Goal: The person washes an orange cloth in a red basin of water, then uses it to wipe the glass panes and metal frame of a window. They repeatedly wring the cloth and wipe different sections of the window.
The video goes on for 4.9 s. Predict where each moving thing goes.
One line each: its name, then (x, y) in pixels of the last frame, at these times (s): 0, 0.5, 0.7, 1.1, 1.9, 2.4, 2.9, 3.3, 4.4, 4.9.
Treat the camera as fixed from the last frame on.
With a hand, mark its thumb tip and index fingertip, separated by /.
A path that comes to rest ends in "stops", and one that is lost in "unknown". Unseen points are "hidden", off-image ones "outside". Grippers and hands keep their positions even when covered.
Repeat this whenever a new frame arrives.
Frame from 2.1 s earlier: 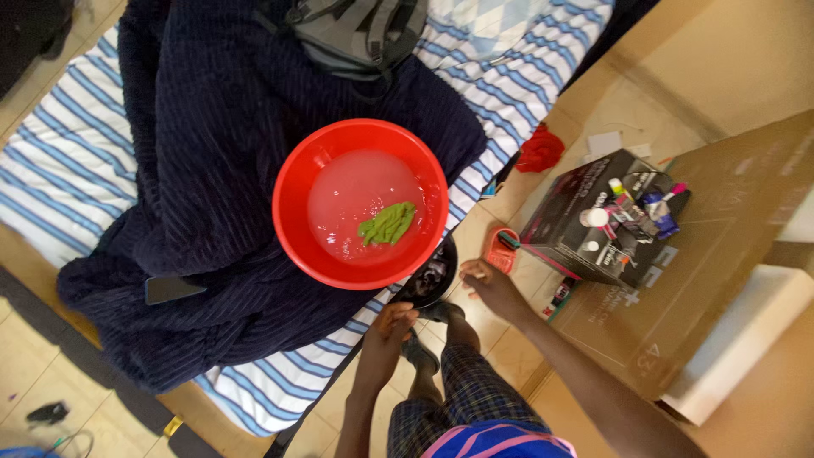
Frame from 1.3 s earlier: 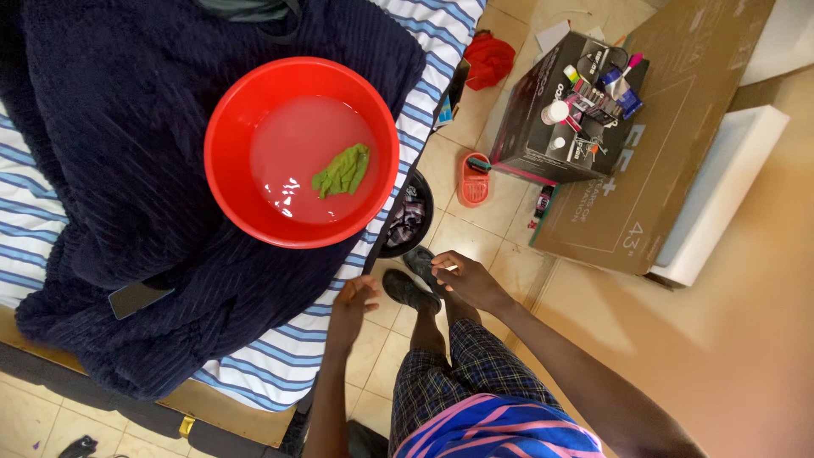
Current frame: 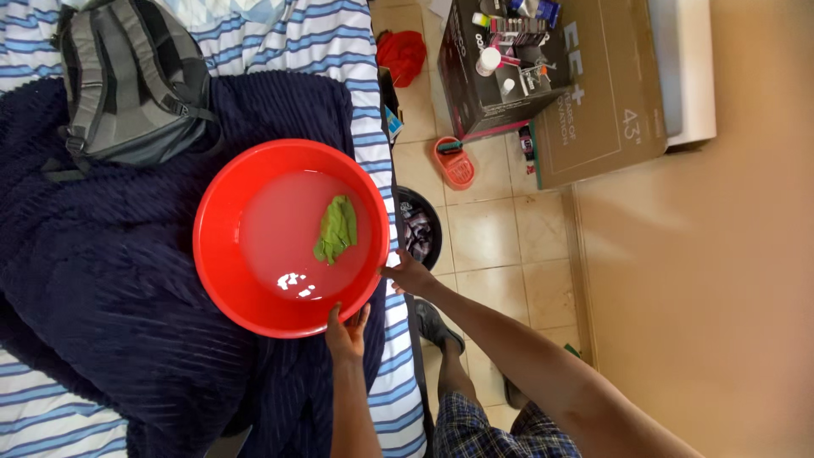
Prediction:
red plastic basin: (291, 238) (301, 250) (325, 272) (439, 344) outside outside outside outside outside outside
left hand: (336, 307)/(338, 299) (355, 332)/(342, 318) (388, 355)/(379, 349) (538, 390)/(528, 390) outside outside outside outside outside outside
right hand: (379, 272)/(397, 250) (394, 244)/(390, 240) (406, 212)/(410, 208) (422, 239)/(436, 222) (487, 452)/(476, 448) outside outside outside outside outside

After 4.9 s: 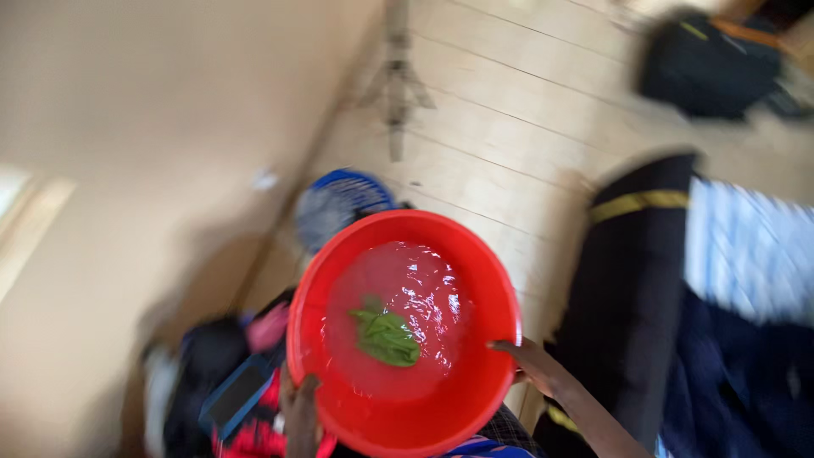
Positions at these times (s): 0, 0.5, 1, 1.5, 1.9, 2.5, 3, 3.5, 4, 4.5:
red plastic basin: (403, 333) (574, 290) (735, 333) (773, 333) (769, 317) (761, 310) (769, 316) stops
left hand: (315, 378)/(303, 349) (474, 254)/(478, 224) (679, 267)/(680, 247) (734, 270)/(739, 258) (719, 260)/(718, 252) (684, 263)/(671, 250) (700, 429)/(720, 438) outside outside outside
right hand: (495, 346)/(495, 350) (634, 389)/(626, 376) (742, 427)/(727, 421) (761, 408)/(751, 403) (777, 385)/(765, 381) (793, 378)/(794, 397) outside outside outside outside

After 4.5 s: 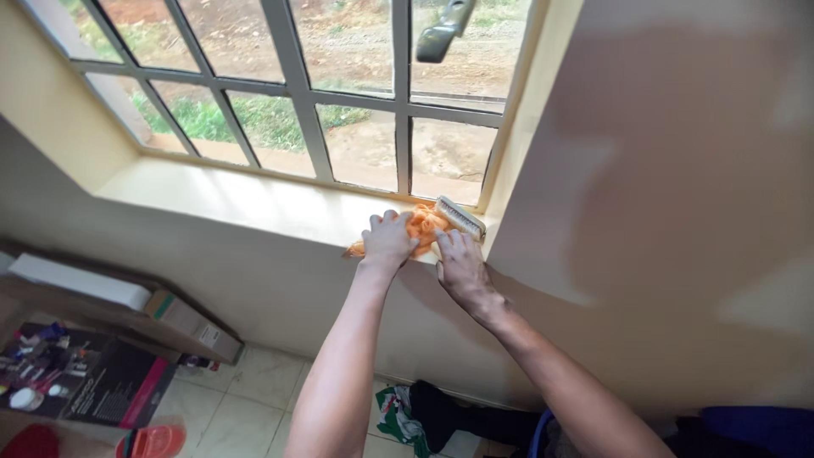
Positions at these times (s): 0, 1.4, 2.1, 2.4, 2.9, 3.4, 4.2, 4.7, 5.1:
orange cloth: (420, 229) hidden outside outside outside outside outside outside outside
white soap bar: (439, 251) hidden outside outside outside outside outside outside outside

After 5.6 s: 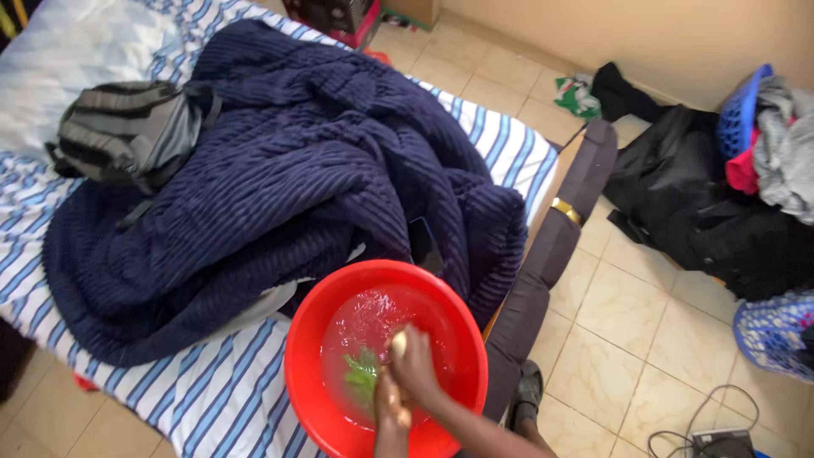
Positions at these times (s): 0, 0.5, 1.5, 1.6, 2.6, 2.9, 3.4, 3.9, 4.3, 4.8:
orange cloth: (396, 388) (401, 391) (392, 383) (399, 379) (384, 400) (362, 421) (559, 277) (770, 88) outside (429, 15)
white soap bar: (399, 342) (404, 347) (400, 360) (410, 355) (402, 388) (402, 368) (648, 265) (631, 94) outside (418, 50)
left hand: (389, 365)/(401, 361) (379, 357)/(384, 349) (387, 379)/(394, 365) (397, 388)/(392, 371) (374, 404)/(390, 393) (351, 416)/(356, 400) (556, 244)/(537, 235) (773, 84)/(737, 69) outside (416, 18)/(425, 18)
right hand: (391, 347)/(399, 333) (393, 349)/(400, 337) (391, 365)/(392, 352) (397, 360)/(397, 349) (386, 398)/(385, 385) (397, 390)/(385, 374) (649, 243)/(619, 251) (744, 77)/(724, 76) outside (427, 48)/(424, 58)

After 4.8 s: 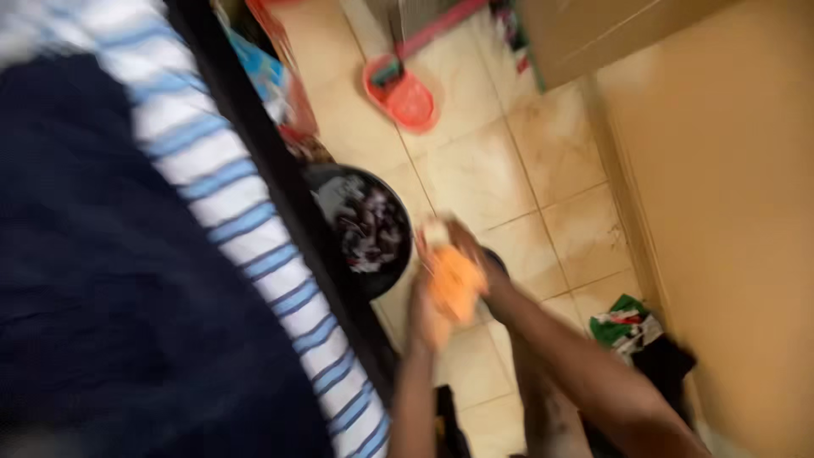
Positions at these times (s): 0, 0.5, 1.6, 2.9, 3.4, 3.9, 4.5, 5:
orange cloth: (454, 284) (408, 173) outside outside outside outside outside outside
white soap bar: (436, 234) hidden hidden hidden outside outside outside outside
red soap dish with brush: (401, 94) (404, 125) outside outside outside stops
left hand: (424, 275)/(449, 270) (382, 147)/(406, 140) outside outside outside outside outside outside
right hand: (448, 250)/(435, 256) (405, 125)/(402, 116) outside outside outside outside outside outside

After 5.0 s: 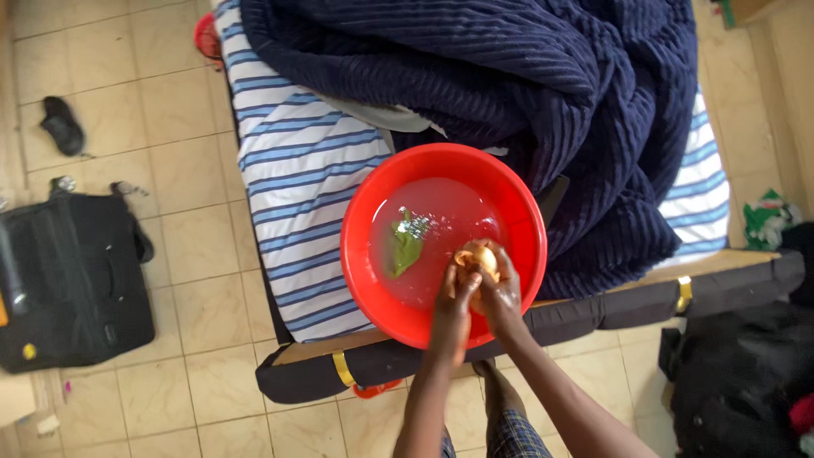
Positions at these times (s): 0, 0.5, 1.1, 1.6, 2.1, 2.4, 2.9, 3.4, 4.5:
orange cloth: (476, 265) (441, 290) (431, 382) outside outside outside outside outside outside
white soap bar: (488, 258) (461, 274) (477, 346) (446, 455) (387, 371) (387, 371) hidden hidden hidden
left hand: (466, 281)/(466, 266) (436, 273)/(438, 272) (413, 356)/(433, 349) outside (336, 456)/(346, 452) outside outside outside outside
right hand: (475, 266)/(477, 245) (455, 272)/(457, 262) (484, 352)/(474, 338) outside/(433, 450) (390, 386)/(388, 388) outside/(396, 453) outside outside outside

